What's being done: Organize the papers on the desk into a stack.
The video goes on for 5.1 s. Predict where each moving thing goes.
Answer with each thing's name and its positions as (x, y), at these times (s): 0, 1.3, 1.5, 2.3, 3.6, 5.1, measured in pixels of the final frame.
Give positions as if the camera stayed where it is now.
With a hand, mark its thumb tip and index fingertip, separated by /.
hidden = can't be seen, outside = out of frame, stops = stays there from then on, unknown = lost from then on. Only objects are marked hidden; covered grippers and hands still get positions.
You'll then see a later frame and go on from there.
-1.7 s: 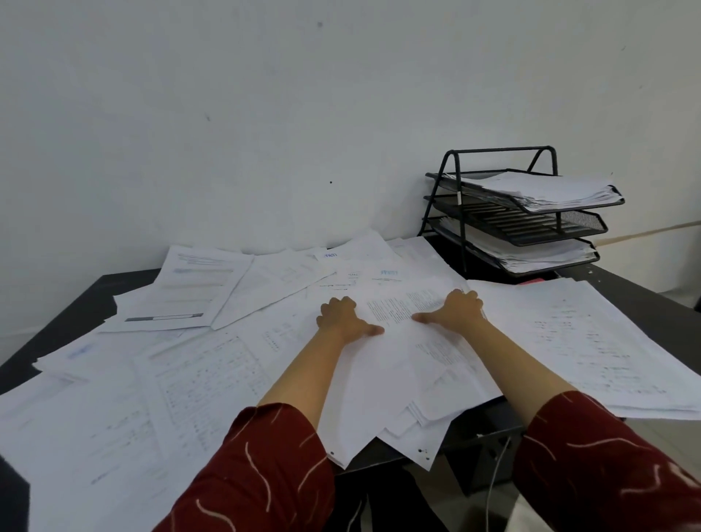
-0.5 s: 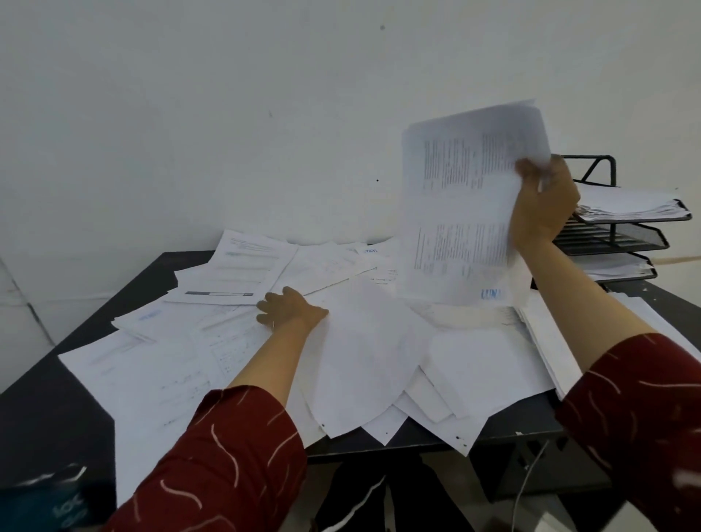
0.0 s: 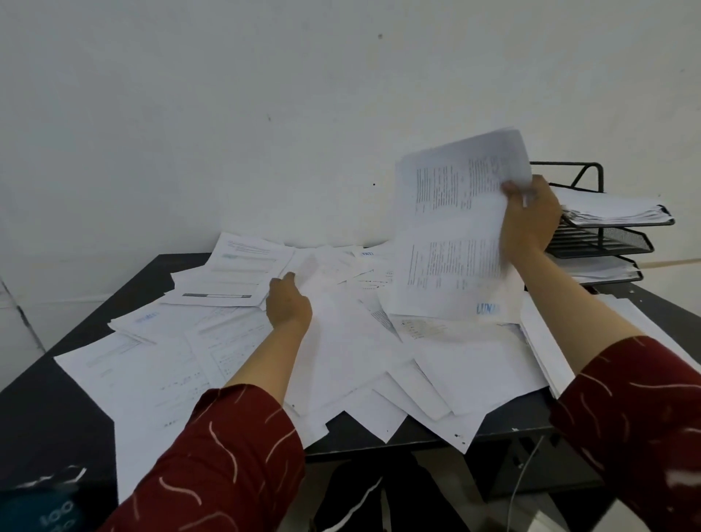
sheaf of white papers with blue stamps: (455, 225) (314, 334) (314, 339) (300, 323) (297, 350) (323, 340)
left hand: (290, 297)/(285, 274) (270, 311)/(262, 302) (270, 314)/(266, 304) (260, 315)/(252, 307) (256, 322)/(250, 313) (280, 322)/(275, 307)
right hand: (508, 183)/(514, 193) (380, 331)/(410, 304) (391, 328)/(402, 311) (357, 343)/(385, 318) (386, 323)/(389, 312) (427, 288)/(441, 278)

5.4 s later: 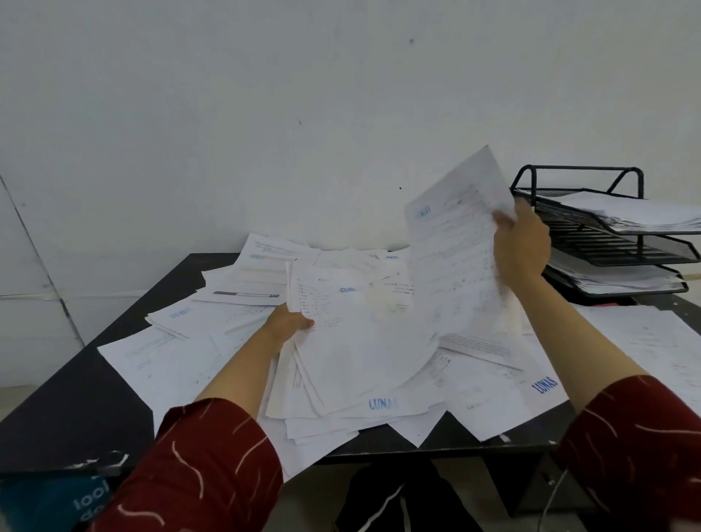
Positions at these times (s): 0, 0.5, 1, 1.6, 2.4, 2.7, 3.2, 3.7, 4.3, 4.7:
sheaf of white papers with blue stamps: (356, 342) (346, 334) (373, 321) (382, 213) (368, 245) (371, 244) (373, 237) (374, 248) (495, 302) (589, 349)
left hand: (313, 327)/(310, 309) (295, 316)/(303, 304) (321, 283)/(316, 288) (357, 198)/(344, 187) (339, 211)/(323, 206) (347, 185)/(315, 179) (325, 218)/(314, 204) (336, 263)/(328, 244) (438, 292)/(440, 285) (525, 338)/(525, 330)
right hand: (503, 217)/(504, 207) (509, 202)/(511, 207) (426, 257)/(443, 253) (423, 190)/(455, 179) (418, 236)/(414, 222) (412, 232)/(431, 208) (412, 244)/(426, 224) (404, 253)/(413, 243) (541, 276)/(549, 276) (638, 326)/(653, 323)

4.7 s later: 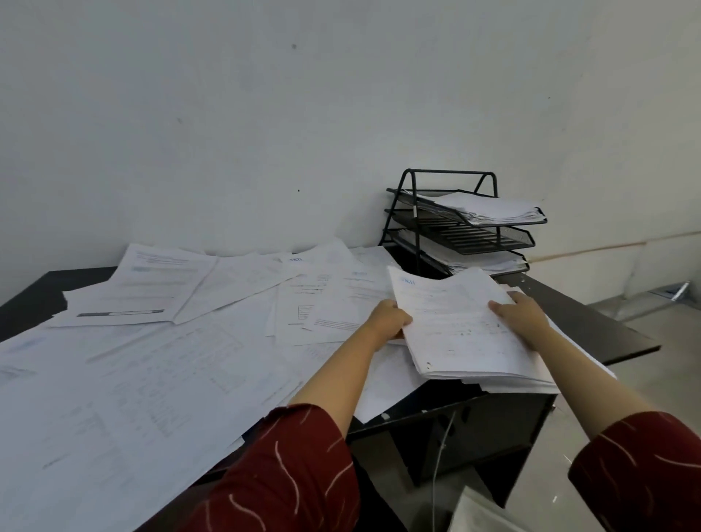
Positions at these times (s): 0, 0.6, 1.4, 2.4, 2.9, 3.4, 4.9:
sheaf of white papers with blue stamps: (460, 326) (430, 308) stops
sheaf of white forms and handwritten papers: (145, 287) (145, 287) (145, 287) (148, 280) (177, 271) (207, 307) (236, 338)
left hand: (406, 323)/(408, 316) (399, 317)/(398, 305) (140, 319)/(139, 307) (135, 299)/(126, 306) (139, 274)/(130, 271) (229, 276)/(243, 299) (129, 341)/(81, 351)
right hand: (490, 302)/(502, 298) (503, 305)/(523, 289) (218, 316)/(218, 308) (194, 300)/(196, 301) (232, 287)/(272, 266) (264, 272)/(253, 289) (252, 333)/(278, 311)

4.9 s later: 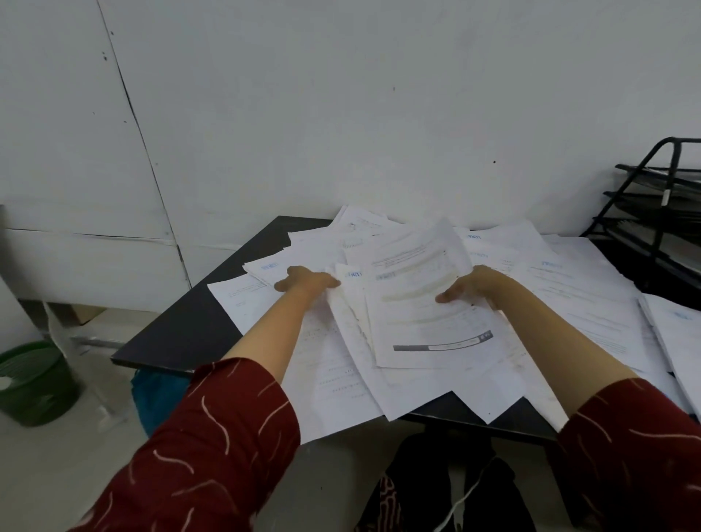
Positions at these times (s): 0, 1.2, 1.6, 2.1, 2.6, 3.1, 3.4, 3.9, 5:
sheaf of white forms and handwritten papers: (422, 302) (410, 297) (410, 296) (425, 291) (433, 292) (409, 291) (417, 307) (425, 299) (465, 295)
left hand: (334, 281)/(302, 280) (306, 277)/(294, 282) (327, 269)/(306, 273) (306, 248)/(303, 246) (267, 176)/(260, 171) (347, 252)/(339, 255) (379, 258)/(364, 270) (328, 319)/(305, 288) (311, 224)/(317, 227)
right hand: (434, 302)/(457, 287) (424, 301)/(440, 293) (424, 302)/(441, 292) (444, 293)/(458, 287) (451, 297)/(459, 287) (478, 262)/(474, 289) (440, 286)/(454, 291) (454, 285)/(468, 278) (489, 280)/(503, 269)

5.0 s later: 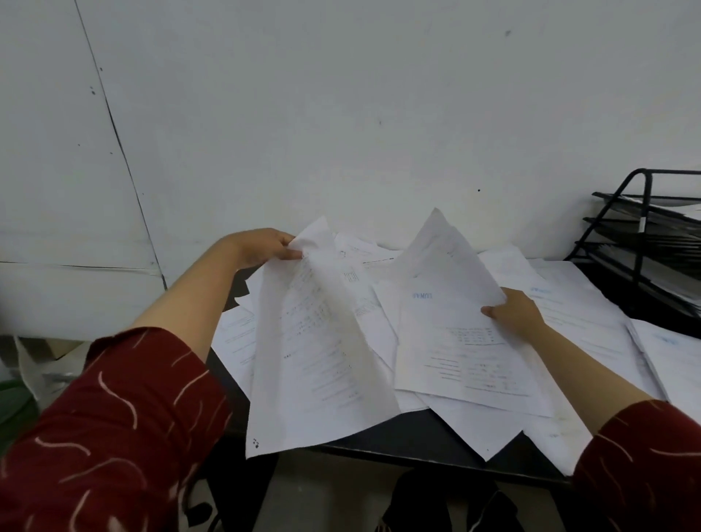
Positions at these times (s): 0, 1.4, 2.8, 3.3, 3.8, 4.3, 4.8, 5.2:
sheaf of white forms and handwritten papers: (458, 324) (437, 222) (437, 248) (442, 257) (441, 240) (447, 238) (603, 327) outside
left hand: (302, 258)/(308, 260) (402, 203)/(390, 196) (388, 234)/(375, 219) (395, 236)/(378, 224) (398, 241)/(390, 226) (392, 243)/(393, 236) (524, 301)/(513, 291) (637, 370)/(641, 367)
right hand: (481, 309)/(494, 297) (476, 232)/(483, 222) (477, 253)/(479, 233) (480, 253)/(497, 237) (474, 259)/(475, 249) (500, 252)/(496, 237) (670, 311)/(669, 300) outside

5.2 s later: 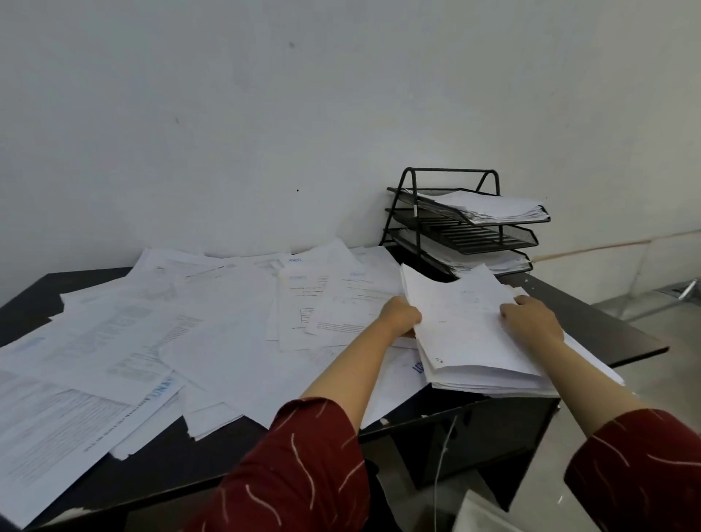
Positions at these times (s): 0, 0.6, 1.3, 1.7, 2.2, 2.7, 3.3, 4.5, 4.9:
sheaf of white forms and handwritten papers: (469, 326) (494, 332) stops
small bunch of printed letters: (353, 305) (353, 305) (353, 281) (339, 296) (333, 296) (332, 297) (330, 293) (181, 282) (223, 287)
left hand: (414, 323)/(418, 320) (381, 311)/(381, 301) (315, 299)/(318, 306) (298, 313)/(297, 300) (300, 313)/(285, 298) (300, 313)/(288, 294) (297, 305)/(301, 285) (170, 331)/(168, 322) (207, 324)/(202, 314)
right hand: (508, 311)/(511, 301) (510, 314)/(526, 295) (385, 296)/(404, 294) (368, 310)/(412, 286) (367, 309)/(401, 303) (367, 307)/(387, 308) (368, 301)/(385, 305) (294, 342)/(320, 317) (341, 337)/(386, 302)

